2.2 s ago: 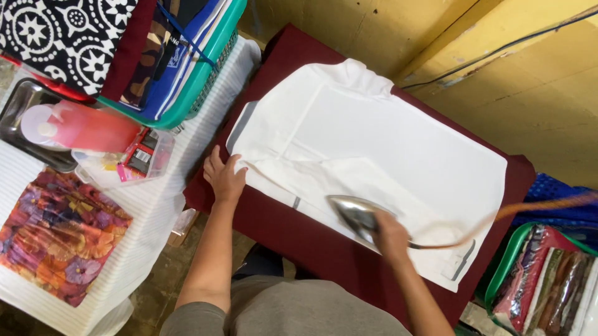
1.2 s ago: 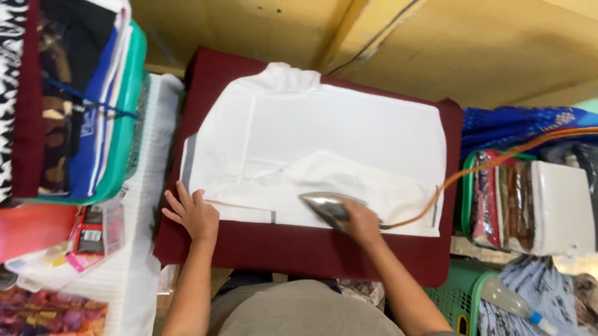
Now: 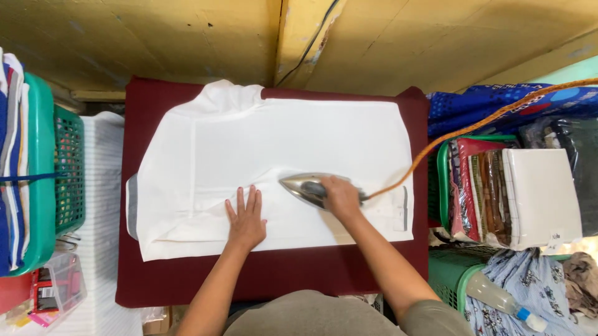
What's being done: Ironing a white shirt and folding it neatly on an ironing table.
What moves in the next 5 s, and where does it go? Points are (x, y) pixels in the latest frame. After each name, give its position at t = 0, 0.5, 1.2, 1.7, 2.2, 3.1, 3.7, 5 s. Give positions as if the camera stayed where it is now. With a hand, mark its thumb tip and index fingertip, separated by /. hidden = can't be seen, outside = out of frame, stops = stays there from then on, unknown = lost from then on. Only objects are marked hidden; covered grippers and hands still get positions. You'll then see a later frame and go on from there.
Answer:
steel iron with orange cord: (318, 189) (344, 191) (401, 194) (414, 193) (399, 207) (360, 225) (344, 225) (211, 244)
left hand: (264, 221)/(256, 191) (264, 221)/(258, 191) (282, 204)/(276, 181) (279, 183)/(276, 165) (280, 178)/(277, 176) (287, 217)/(285, 195) (247, 221)/(241, 200) (153, 245)/(139, 239)
right hand: (329, 190)/(323, 183) (348, 194)/(345, 186) (412, 195)/(406, 192) (422, 195)/(418, 192) (411, 214)/(406, 209) (370, 226)/(366, 226) (344, 236)/(349, 223) (220, 244)/(211, 238)

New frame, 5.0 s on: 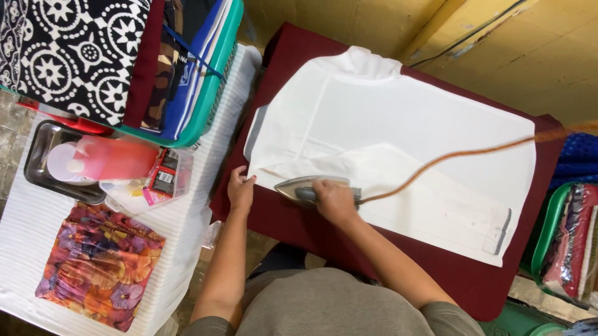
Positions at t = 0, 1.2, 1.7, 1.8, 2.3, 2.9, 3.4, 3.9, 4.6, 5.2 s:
steel iron with orange cord: (315, 192) (438, 254) (455, 226) (458, 226) (470, 236) (506, 249) (505, 243) (511, 239) (511, 223) (505, 221)
left hand: (255, 177)/(245, 167) (346, 208)/(350, 185) (387, 208)/(394, 185) (387, 207)/(395, 185) (390, 207)/(399, 185) (388, 206)/(395, 185) (412, 186)/(417, 174) (435, 182)/(427, 182) (425, 177)/(420, 183) (430, 182)/(423, 184)
right hand: (322, 196)/(317, 187) (433, 266)/(444, 254) (456, 233)/(469, 231) (461, 235)/(474, 235) (473, 243)/(486, 244) (504, 257)/(523, 261) (503, 251)/(520, 255) (512, 250)/(531, 248) (511, 234)/(519, 223) (507, 232)/(516, 220)

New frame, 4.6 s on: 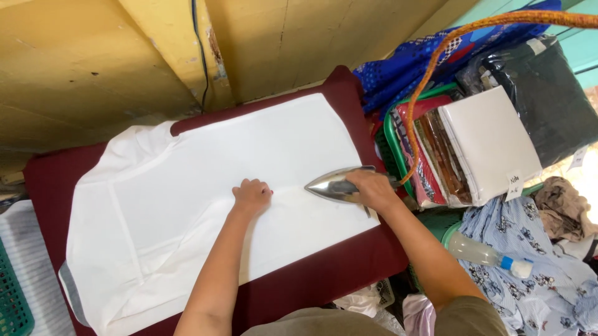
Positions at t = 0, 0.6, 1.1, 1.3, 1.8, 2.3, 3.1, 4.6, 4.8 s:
steel iron with orange cord: (343, 186) (338, 186) (358, 195) (352, 211) (352, 258) (383, 255) (397, 242) (324, 106) (334, 106)
left hand: (265, 191)/(267, 196) (271, 193)/(268, 198) (271, 225)/(268, 207) (259, 248)/(252, 226) (256, 256)/(250, 234) (258, 253)/(252, 230) (256, 251)/(250, 229) (130, 200)/(108, 188) (106, 161)/(86, 155)
right hand: (349, 194)/(348, 181) (346, 195)/(345, 180) (368, 203)/(376, 193) (359, 220)/(365, 206) (350, 266)/(354, 251) (392, 259)/(401, 253) (404, 240)/(417, 237) (340, 107)/(344, 96) (342, 110)/(352, 97)

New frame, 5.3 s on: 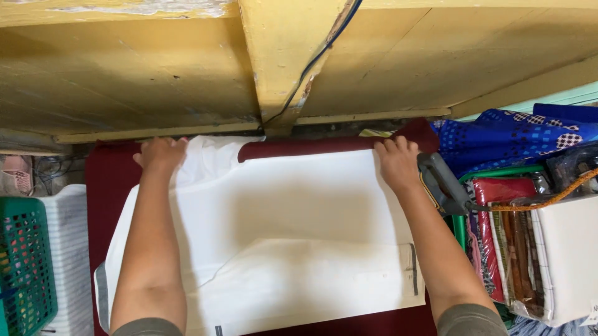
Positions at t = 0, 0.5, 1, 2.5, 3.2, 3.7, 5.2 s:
white long-sleeved shirt: (271, 238) (272, 237) (265, 265) (265, 281) outside outside (265, 272)
left hand: (184, 141)/(179, 158) (169, 136)/(172, 139) (127, 250)/(116, 262) (260, 290)/(268, 245) outside outside (133, 233)/(137, 228)
right hand: (386, 155)/(378, 147) (395, 156)/(392, 156) (429, 235)/(429, 235) (252, 232)/(259, 213) outside outside (430, 223)/(440, 219)

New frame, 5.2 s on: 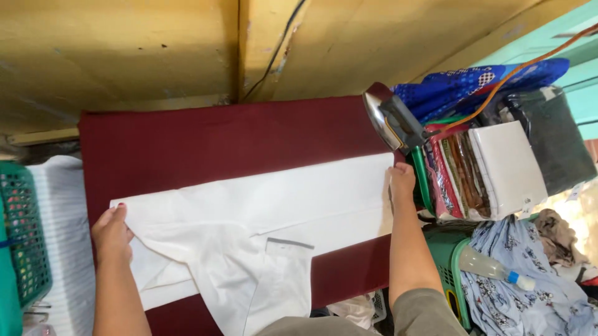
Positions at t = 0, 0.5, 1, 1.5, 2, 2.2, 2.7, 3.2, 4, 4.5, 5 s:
white long-sleeved shirt: (257, 229) (267, 230) (270, 228) (280, 218) (278, 222) (271, 223) (263, 227) (263, 227) (271, 224) (272, 233) (251, 290)
left hand: (122, 206)/(124, 204) (115, 208)/(116, 208) (122, 212)/(120, 209) (256, 238)/(240, 219) (254, 222)/(240, 202) (247, 215)/(233, 196) (263, 210)/(253, 189) (186, 207)/(171, 188) (237, 254)/(230, 239) (262, 295)/(251, 271) (246, 287)/(261, 271)
right hand: (390, 168)/(397, 165) (390, 159)/(401, 156) (394, 154)/(404, 154) (396, 169)/(404, 167) (393, 167)/(404, 161) (396, 167)/(407, 159) (382, 175)/(386, 168) (358, 176)/(362, 160) (294, 249)/(290, 233) (300, 254)/(303, 251) outside

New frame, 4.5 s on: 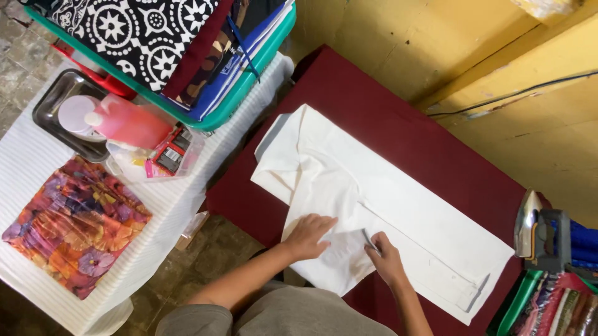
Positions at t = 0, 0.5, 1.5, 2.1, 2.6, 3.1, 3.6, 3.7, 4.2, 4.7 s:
white long-sleeved shirt: (372, 210) (377, 214) (382, 215) (370, 209) (360, 211) (368, 212) stops
left hand: (327, 242)/(336, 219) (343, 219)/(351, 224) (349, 154)/(330, 152) (305, 145)/(308, 147) (294, 142)/(297, 143) (313, 141)/(308, 143) (317, 140)/(313, 141) stops
right hand: (367, 248)/(371, 248) outside/(412, 324) (534, 308)/(536, 307) (486, 282)/(482, 277) (475, 276)/(480, 275) (352, 233)/(344, 224) (380, 242)/(379, 245) (385, 244)/(383, 248) (403, 256)/(399, 257) (344, 224)/(337, 224)

